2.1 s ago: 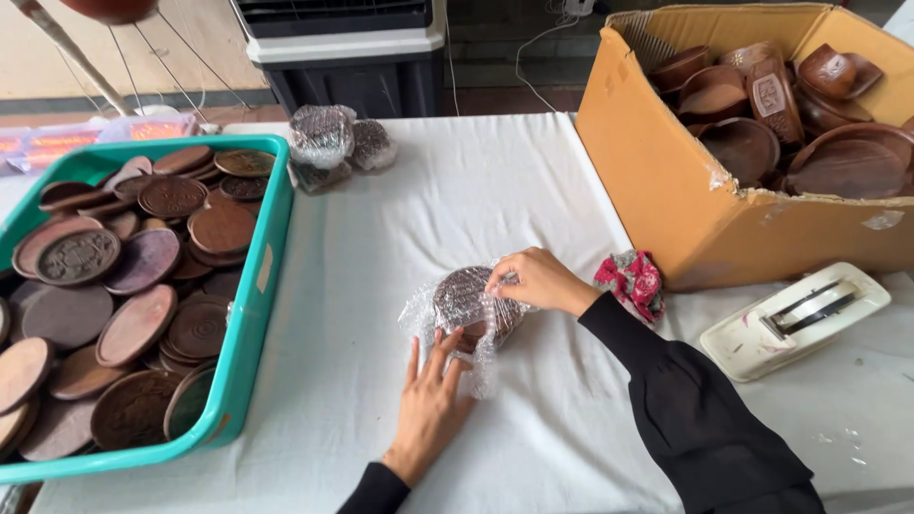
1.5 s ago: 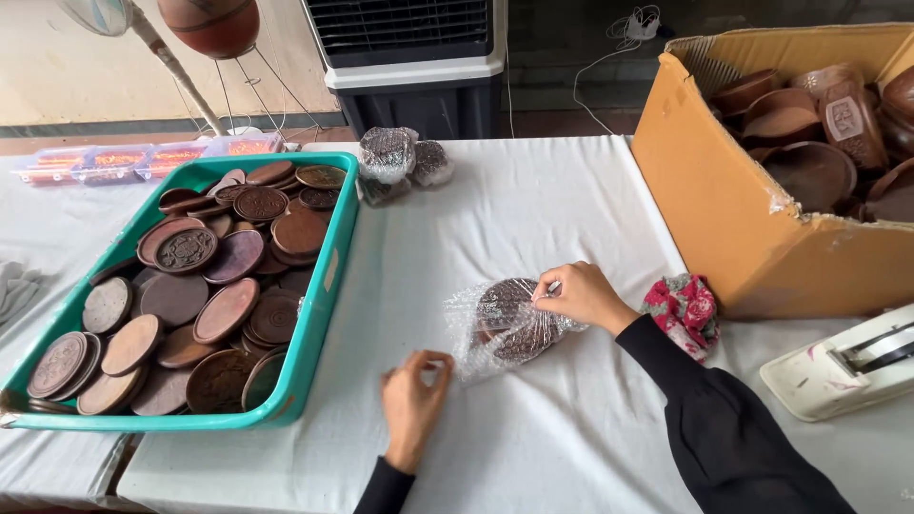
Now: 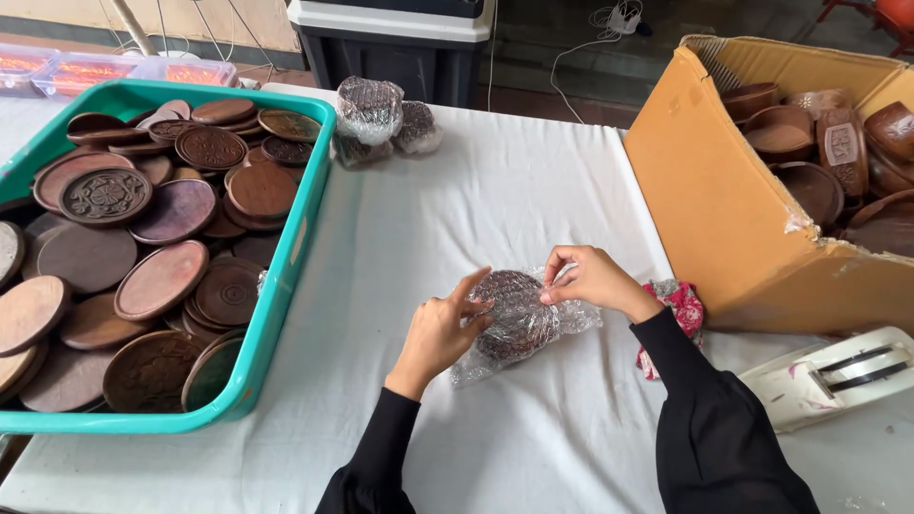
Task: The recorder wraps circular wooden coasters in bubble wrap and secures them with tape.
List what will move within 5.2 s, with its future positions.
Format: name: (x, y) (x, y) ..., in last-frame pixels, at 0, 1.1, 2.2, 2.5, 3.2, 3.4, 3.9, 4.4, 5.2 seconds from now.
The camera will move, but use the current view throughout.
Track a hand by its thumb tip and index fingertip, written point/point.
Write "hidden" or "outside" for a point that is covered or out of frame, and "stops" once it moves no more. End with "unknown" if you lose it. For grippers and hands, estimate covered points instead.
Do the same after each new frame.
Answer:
left hand: (492, 320)/(487, 266) (481, 313)/(478, 286) (471, 324)/(472, 303) (552, 364)/(559, 340) (554, 338)/(530, 313) (546, 334)/(528, 309) (532, 334)/(529, 307) (540, 329)/(537, 302) (541, 333)/(542, 297)
right hand: (543, 299)/(551, 285) (513, 380)/(510, 360) (520, 314)/(515, 298) (529, 304)/(513, 293) (559, 299)/(524, 287) (557, 294)/(540, 277) (657, 312)/(652, 301) (886, 418)/(882, 413) (843, 382)/(837, 386)

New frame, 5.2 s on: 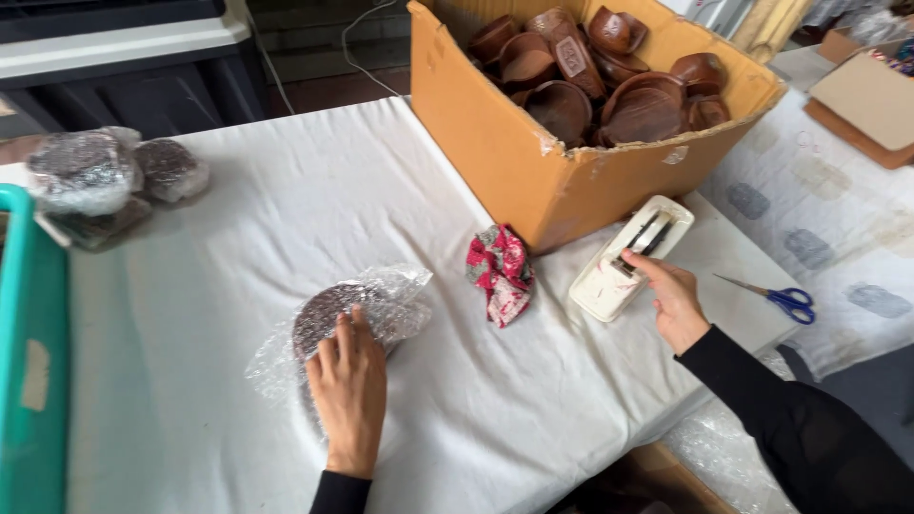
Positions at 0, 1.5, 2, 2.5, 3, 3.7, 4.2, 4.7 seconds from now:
clear bubble wrap sheet: (343, 330) (335, 329) (338, 329) (330, 338) (323, 345) (326, 336) stops
piece of clear tape: hidden (613, 269) (611, 270) (448, 353) (329, 318) stops
left hand: (365, 343)/(350, 309) (366, 342)/(349, 306) (371, 341)/(351, 304) (353, 344)/(327, 301) (363, 343)/(283, 317) (362, 337)/(286, 310) (360, 336)/(293, 311) (359, 338)/(296, 313)
right hand: (629, 257)/(630, 261) (611, 275)/(637, 288) (613, 273)/(631, 288) (452, 360)/(462, 348) (339, 316)/(347, 303) (337, 319)/(343, 308) (328, 319)/(340, 309) (331, 320)/(339, 297)

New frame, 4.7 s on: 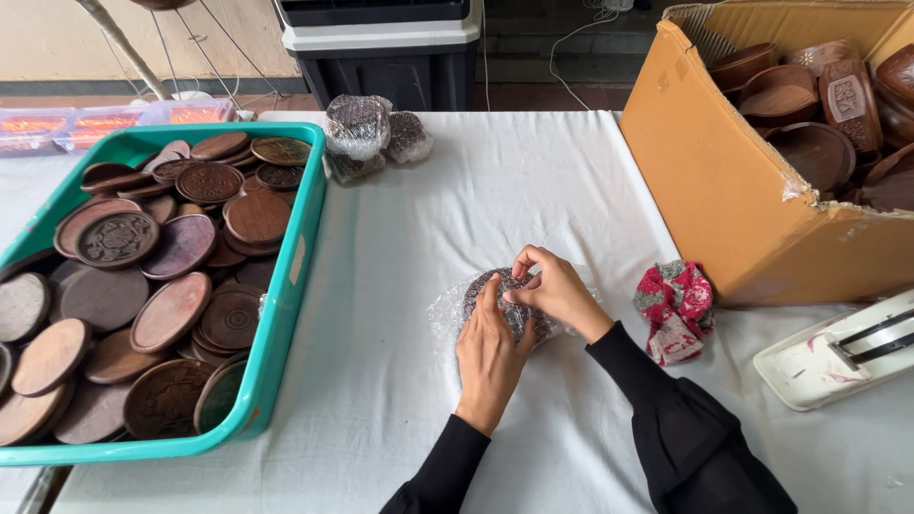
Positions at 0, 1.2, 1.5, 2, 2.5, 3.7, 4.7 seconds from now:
round wooden coaster stack: (504, 307) (511, 309) (509, 309) (515, 308) (492, 286) stops
left hand: (529, 319)/(491, 277) (532, 327)/(497, 287) (529, 324)/(494, 285) (551, 357)/(519, 315) (451, 298)/(437, 271) (487, 370)/(448, 352) (526, 398)/(519, 385)
right hand: (505, 296)/(519, 278) (506, 295)/(497, 269) (510, 291)/(499, 268) (512, 288)/(501, 265) (541, 313)/(542, 302) (528, 351)/(533, 345) (536, 376)/(529, 363)

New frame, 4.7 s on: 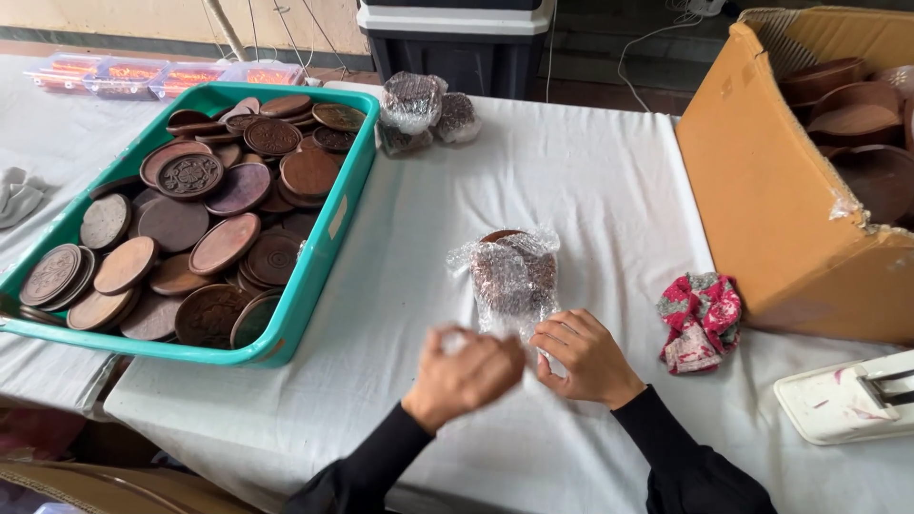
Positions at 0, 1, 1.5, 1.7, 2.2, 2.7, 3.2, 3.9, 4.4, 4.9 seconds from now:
left hand: (527, 368)/(522, 355) (475, 347)/(488, 338) (494, 342)/(471, 322) (484, 340)/(473, 335) (482, 341)/(477, 337) (498, 357)/(486, 352) (514, 373)/(506, 322) (518, 375)/(512, 327) (477, 338)/(492, 327) (520, 311)/(519, 303)
right hand: (541, 353)/(536, 340) (540, 330)/(526, 309) (539, 333)/(524, 323) (537, 332)/(527, 321) (534, 333)/(528, 323) (535, 330)/(527, 323) (578, 337)/(550, 324) (519, 310)/(522, 300) (519, 310)/(527, 298) (529, 310)/(530, 298)

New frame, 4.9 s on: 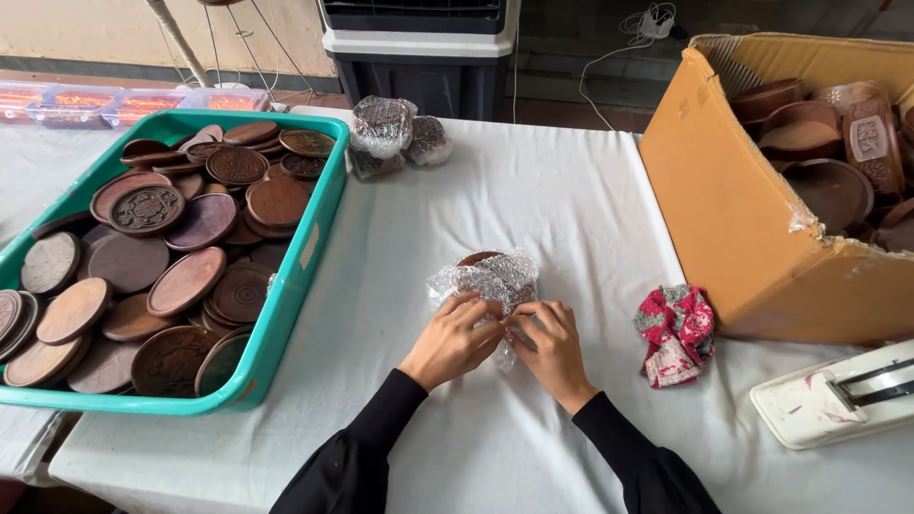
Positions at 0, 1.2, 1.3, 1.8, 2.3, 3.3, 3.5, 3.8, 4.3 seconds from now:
left hand: (500, 337)/(499, 328) (495, 322)/(491, 315) (496, 322)/(491, 316) (497, 322)/(499, 313) (506, 333)/(495, 285) (501, 315)/(473, 287) (490, 315)/(478, 302) (484, 315)/(476, 308) (493, 320)/(488, 310)
right hand: (510, 334)/(510, 322) (512, 347)/(500, 336) (509, 348)/(500, 340) (512, 326)/(516, 320) (505, 326)/(518, 280) (505, 313)/(524, 254) (508, 310)/(524, 254) (503, 319)/(519, 254) (510, 310)/(530, 257)

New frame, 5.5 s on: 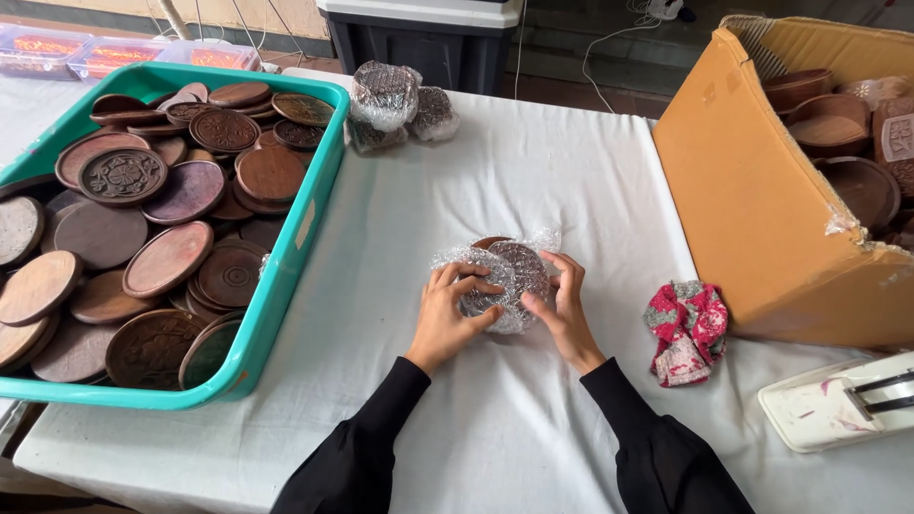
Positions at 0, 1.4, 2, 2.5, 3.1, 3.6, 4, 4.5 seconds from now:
right hand: (525, 298)/(544, 251) (632, 346)/(637, 342) (908, 411)/outside (908, 409)/(908, 395) (899, 409)/outside (911, 399)/outside (890, 391)/(898, 392) (843, 406)/(837, 402)

